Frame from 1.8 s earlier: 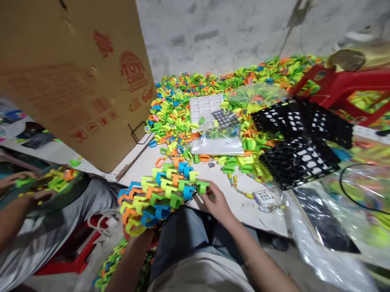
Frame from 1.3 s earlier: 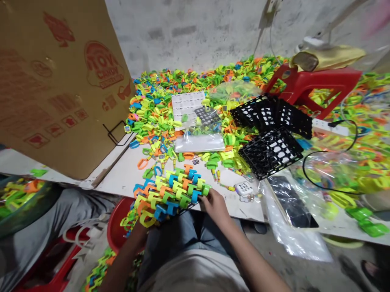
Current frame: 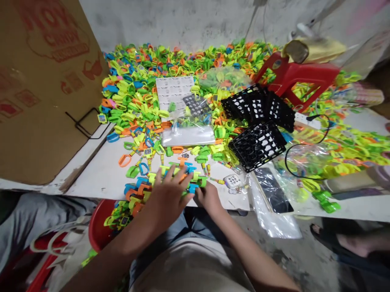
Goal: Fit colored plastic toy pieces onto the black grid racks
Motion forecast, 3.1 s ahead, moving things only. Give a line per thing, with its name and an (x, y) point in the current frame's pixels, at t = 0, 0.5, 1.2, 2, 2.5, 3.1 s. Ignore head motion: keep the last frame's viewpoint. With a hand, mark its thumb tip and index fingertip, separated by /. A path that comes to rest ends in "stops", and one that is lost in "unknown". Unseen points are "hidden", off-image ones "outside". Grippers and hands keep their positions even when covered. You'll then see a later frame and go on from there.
black rack filled with colorful toys: (166, 185) (165, 187) (169, 196) (187, 197) (187, 196) (192, 202)
left hand: (190, 194)/(193, 176) (202, 192)/(208, 184) (145, 199)/(143, 191) (158, 193)/(162, 190) (173, 175)/(176, 166) (169, 171)/(169, 159)
right hand: (198, 186)/(194, 187) (198, 186)/(194, 185) (198, 186)/(198, 186) (197, 174)/(195, 170) (197, 168)/(192, 167) (210, 165)/(206, 154)

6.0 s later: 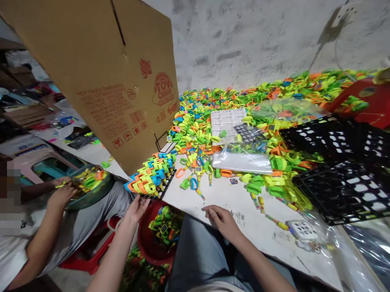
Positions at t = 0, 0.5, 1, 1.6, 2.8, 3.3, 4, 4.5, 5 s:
black rack filled with colorful toys: (152, 176) (156, 169) stops
black grid rack: (346, 191) (346, 191) (347, 184) (239, 215) (222, 218) stops
blue plastic toy piece: (194, 184) (194, 184) (194, 184) (195, 184) (206, 200) (187, 184) (196, 183) (202, 186) (205, 187)
yellow plastic toy piece: hidden hidden hidden hidden (209, 168) (209, 168) (218, 182) (217, 186) (211, 185)
left hand: (140, 192)/(142, 190) (154, 200)/(155, 197) (186, 201)/(182, 193) (201, 196)/(198, 189) (217, 216)/(218, 216) (202, 193)/(198, 190) (202, 191)/(201, 190) (203, 193)/(202, 191) (204, 193)/(203, 191)
right hand: (208, 208)/(203, 210) (229, 207)/(221, 207) (315, 198)/(328, 185) (255, 242)/(245, 214) (248, 132)/(243, 124) (209, 178)/(209, 178) (209, 190)/(210, 188) (210, 193)/(208, 191) (209, 194)/(209, 193)

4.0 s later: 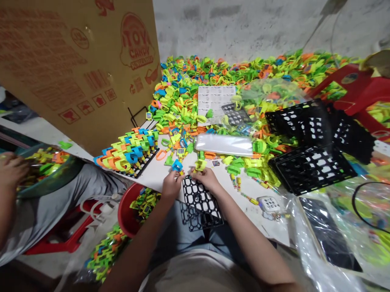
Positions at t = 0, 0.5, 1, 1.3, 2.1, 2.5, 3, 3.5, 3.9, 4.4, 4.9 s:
black grid rack: (200, 202) (200, 202) (201, 203) (191, 216) (194, 215) (196, 215) (196, 215) (200, 214) (203, 215) stops
blue plastic toy piece: (177, 166) (183, 169) (186, 170) (179, 178) (180, 181) hidden hidden hidden hidden hidden hidden
yellow plastic toy piece: (200, 165) (198, 170) (193, 168) (187, 178) (185, 177) (187, 181) (188, 182) hidden hidden hidden hidden
green plastic toy piece: (190, 148) (190, 148) (190, 148) (190, 148) (190, 152) (203, 172) (198, 177) (206, 179) (209, 176) (211, 177) (212, 177)
left hand: (183, 175)/(182, 174) (184, 177)/(183, 174) (185, 177)/(184, 174) (180, 183)/(180, 181) (190, 180)/(192, 170) (187, 177)/(191, 173) (188, 178)/(192, 169) (206, 184)/(212, 168) (202, 177)/(209, 175) (207, 177)/(208, 181) (209, 182)/(212, 182)
right hand: (190, 174)/(191, 171) (191, 177)/(190, 175) (190, 177)/(191, 176) (189, 182)/(185, 178) (186, 162)/(188, 161) (194, 182)/(196, 176) (190, 184)/(191, 183) (207, 185)/(204, 189) (208, 182)/(207, 185) (215, 184)/(215, 188) (216, 184)/(216, 188)

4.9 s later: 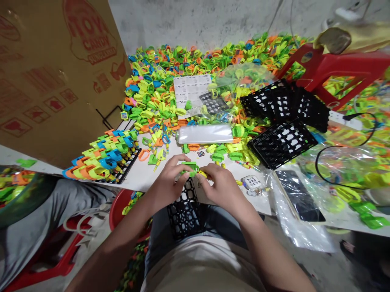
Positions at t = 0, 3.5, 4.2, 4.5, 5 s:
black grid rack: (185, 209) (185, 203) (187, 216) (188, 218) (186, 213)
green plastic toy piece: (191, 169) (179, 173) (180, 175) (181, 177) (177, 174)
left hand: (190, 174)/(194, 173) (181, 182)/(183, 184) (182, 175)/(181, 184) (184, 181)/(184, 187) (181, 183)/(177, 166)

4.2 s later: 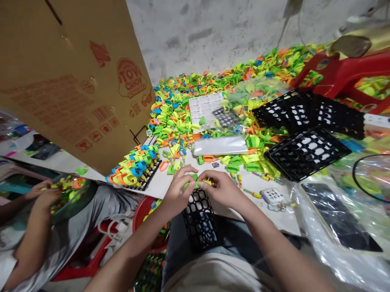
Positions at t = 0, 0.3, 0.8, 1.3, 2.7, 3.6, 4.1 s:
green plastic toy piece: (194, 182) (195, 184) (192, 182) (203, 188) (188, 190) (194, 187) (194, 188)
lime plastic toy piece: hidden hidden hidden (176, 165) (178, 164) (201, 187) (198, 184)
left hand: (196, 182)/(195, 190) (198, 187)/(198, 193) (195, 189)/(192, 174) (187, 194)/(185, 182) (194, 191)/(195, 179) (201, 192)/(198, 179) (199, 189)/(199, 178)
right hand: (199, 183)/(198, 184) (198, 187)/(198, 189) (202, 185)/(203, 185) (193, 192)/(192, 191) (181, 176)/(183, 175) (201, 194)/(201, 196) (185, 160)/(186, 161)

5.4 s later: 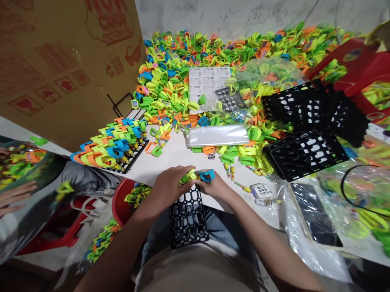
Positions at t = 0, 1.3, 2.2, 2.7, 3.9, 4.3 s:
blue plastic toy piece: (207, 175) (198, 172) stops
green plastic toy piece: (157, 151) (156, 151) (157, 172) (142, 173) (146, 191) (159, 197)
orange plastic toy piece: hidden hidden hidden (166, 147) (199, 193) (201, 194)
left hand: (195, 180)/(195, 168) (162, 152)/(158, 142) (158, 173)/(154, 166) (141, 173)/(144, 167) (167, 192)/(165, 189) (172, 194)/(170, 192)
right hand: (196, 180)/(195, 182) (195, 146)/(192, 146) (155, 132)/(155, 128) (173, 149)/(173, 139) (185, 198)/(185, 198) (185, 192)/(183, 188)

